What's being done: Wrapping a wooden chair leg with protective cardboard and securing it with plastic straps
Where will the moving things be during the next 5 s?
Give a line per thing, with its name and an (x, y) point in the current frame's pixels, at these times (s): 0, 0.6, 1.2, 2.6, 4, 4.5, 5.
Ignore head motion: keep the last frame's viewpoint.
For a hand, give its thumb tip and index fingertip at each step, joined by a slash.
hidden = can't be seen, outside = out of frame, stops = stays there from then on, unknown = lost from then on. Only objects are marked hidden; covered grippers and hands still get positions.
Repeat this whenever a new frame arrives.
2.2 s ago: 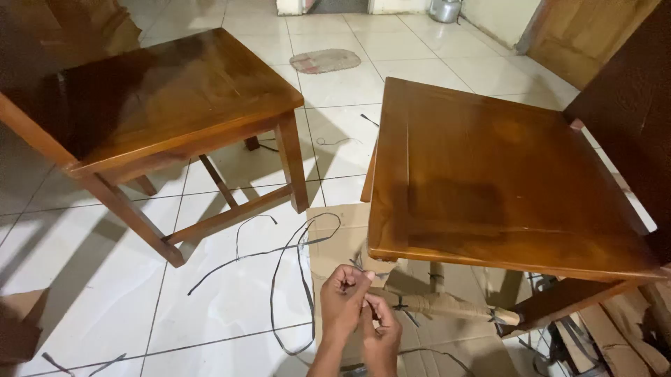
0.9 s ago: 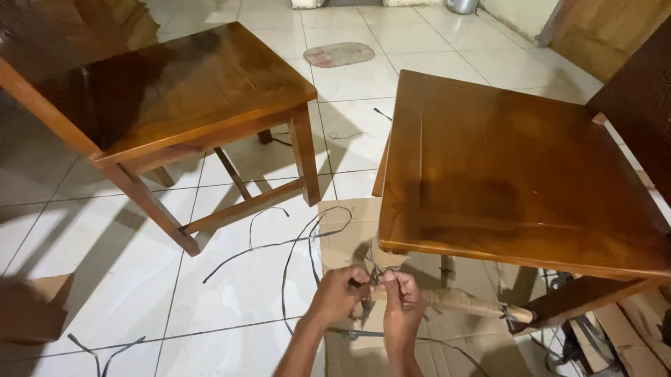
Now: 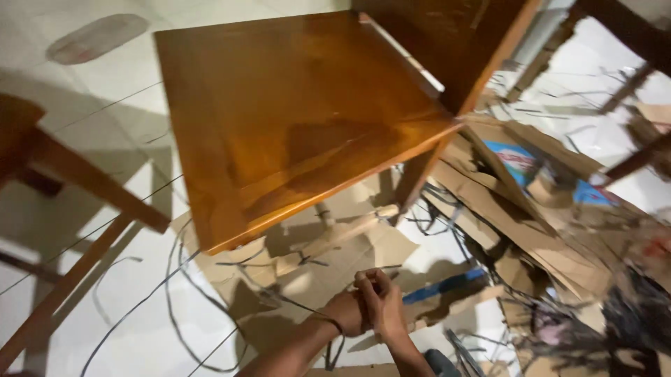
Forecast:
black plastic strap: (320, 314) (312, 324) (291, 313) (290, 317) hidden (482, 296) hidden
long cardboard strip with blue print: (446, 293) (452, 287) (431, 293) (420, 289) (398, 267) stops
tangled bundle of black straps: (619, 325) (619, 325) (619, 325) (619, 325) (602, 328) (553, 346) (556, 335)
left hand: (369, 327)/(364, 329) (397, 328)/(389, 327) (380, 316)/(376, 315) (410, 318)/(410, 304) (534, 293)/(508, 275) (527, 288)/(518, 268) (521, 325)/(519, 310)
right hand: (360, 275)/(356, 281) (408, 293)/(403, 302) (399, 312)/(395, 304) (463, 306)/(453, 289) (591, 325)/(584, 299) (558, 373)/(558, 356) (561, 356)/(552, 339)

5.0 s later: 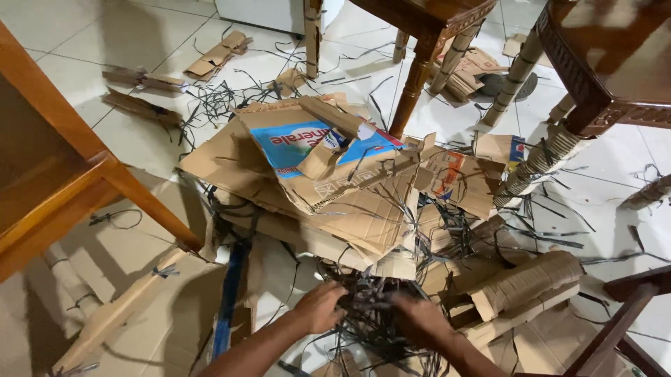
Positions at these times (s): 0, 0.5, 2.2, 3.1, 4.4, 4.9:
red-handled scissors: hidden hidden (432, 307) (444, 273) outside outside
tangled bundle of black straps: (369, 309) (391, 316) (397, 332) (396, 333) (201, 286) hidden
left hand: (344, 312)/(346, 293) (383, 308)/(398, 283) (374, 318)/(365, 311) (402, 321)/(388, 301) outside outside
right hand: (395, 316)/(387, 302) (407, 294)/(410, 285) (439, 321)/(445, 310) (420, 275)/(437, 296) unknown

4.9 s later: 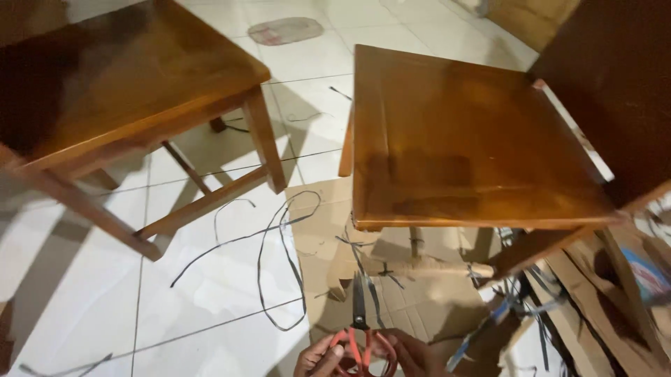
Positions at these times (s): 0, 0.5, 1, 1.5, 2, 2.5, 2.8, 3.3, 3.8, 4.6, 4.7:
red-handled scissors: (360, 335) (402, 318) (406, 303) (384, 299) (377, 289) (373, 310) (390, 332) stops
black plastic strap: (373, 298) (373, 298) (384, 299) (349, 304) (335, 299) (323, 318) (323, 321) (368, 303) (405, 280) (384, 268) (385, 265)
left hand: (340, 342)/(351, 332) (375, 323)/(376, 305) (358, 271)/(354, 262) (347, 269)/(351, 272) (342, 268)/(348, 270) (325, 279)/(331, 283) (332, 297)/(334, 297) (366, 295)/(367, 291) (373, 274)/(347, 238) (377, 268)/(357, 233) (377, 269)/(360, 241)

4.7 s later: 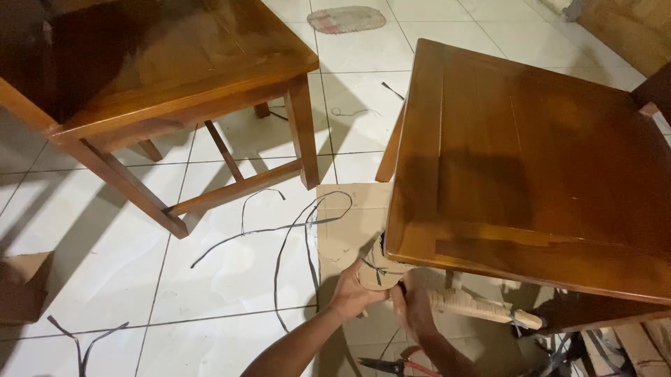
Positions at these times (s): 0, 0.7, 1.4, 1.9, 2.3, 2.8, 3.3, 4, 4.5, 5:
black plastic strap: (402, 295) (387, 310) (387, 306) (410, 314) (398, 323) (410, 295) (414, 291) (359, 260) (364, 258) (350, 264)
left hand: (393, 293)/(380, 256) (385, 305)/(368, 243) (378, 303)/(368, 263) (378, 303)/(367, 270) (380, 304)/(369, 272) (384, 313)/(363, 255) (369, 290)/(367, 259) (381, 292)/(369, 258) (356, 267)/(357, 247) (352, 266)/(365, 262)
right hand: (393, 285)/(395, 286) (373, 305)/(372, 303) (378, 302)/(377, 315) (409, 308)/(408, 305) (393, 310)/(393, 310) (414, 303)/(406, 301) (407, 280)/(411, 278) (390, 279)/(393, 270) (400, 285)/(405, 282) (413, 297)/(417, 298)

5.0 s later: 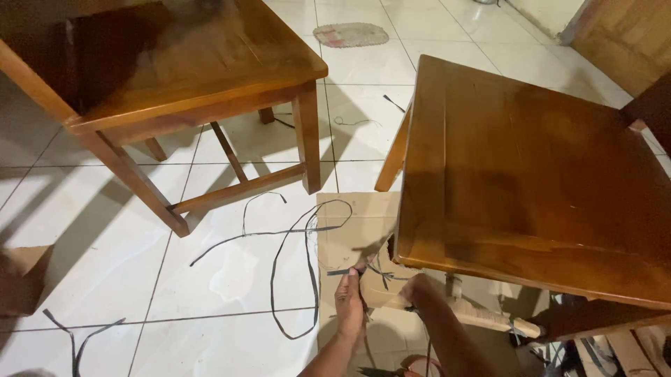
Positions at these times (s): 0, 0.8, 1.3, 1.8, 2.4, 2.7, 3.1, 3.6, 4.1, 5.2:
black plastic strap: (351, 272) (360, 305) (365, 309) (361, 310) (359, 311) (358, 312) (355, 314) (356, 317) (357, 309) (355, 311)
left hand: (353, 273)/(366, 269) (355, 305)/(362, 292) (369, 311)/(371, 321) (367, 312)/(371, 313) (362, 315)/(366, 318) (363, 315)/(364, 317) (357, 317)/(356, 320) (355, 326)/(354, 317) (353, 307)/(356, 315) (356, 296)/(354, 307)
right hand: (412, 308)/(416, 309) (387, 302)/(387, 311) (380, 310)/(372, 309) (370, 325)/(365, 313) (358, 346)/(355, 322) (349, 354)/(348, 344) (358, 337)/(360, 343) (353, 306)/(352, 309) (367, 318)/(363, 310) (357, 321)/(357, 318)

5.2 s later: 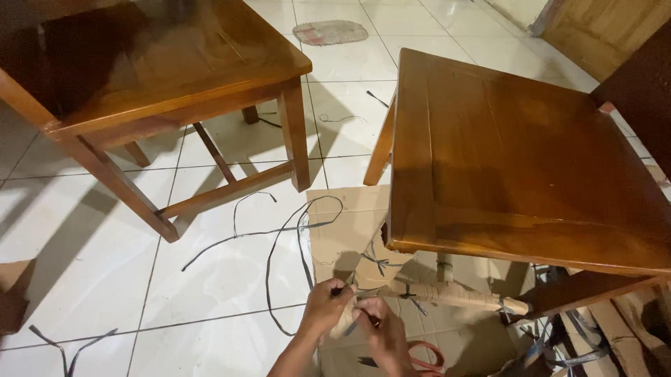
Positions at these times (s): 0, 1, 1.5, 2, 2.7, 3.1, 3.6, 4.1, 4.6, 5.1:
black plastic strap: (353, 302) (357, 292) (357, 294) (361, 291) (365, 290) (362, 290) (363, 291) (360, 291) (354, 297) (354, 301)
left hand: (353, 287)/(352, 299) (358, 298)/(358, 299) (356, 300)/(358, 303) (345, 281)/(347, 296) (346, 259)/(353, 264) (346, 258)/(348, 272) (350, 281)/(345, 301) (347, 286)/(358, 282) (354, 300)/(358, 283) (357, 294)/(347, 290)
right hand: (356, 311)/(356, 309) (355, 298)/(367, 298) (358, 298)/(363, 292) (381, 294)/(374, 301) (387, 295)/(384, 316) (372, 307)/(374, 322) (376, 294)/(380, 307) (376, 299)/(373, 313) (376, 307)/(378, 301) (367, 302)/(364, 294)

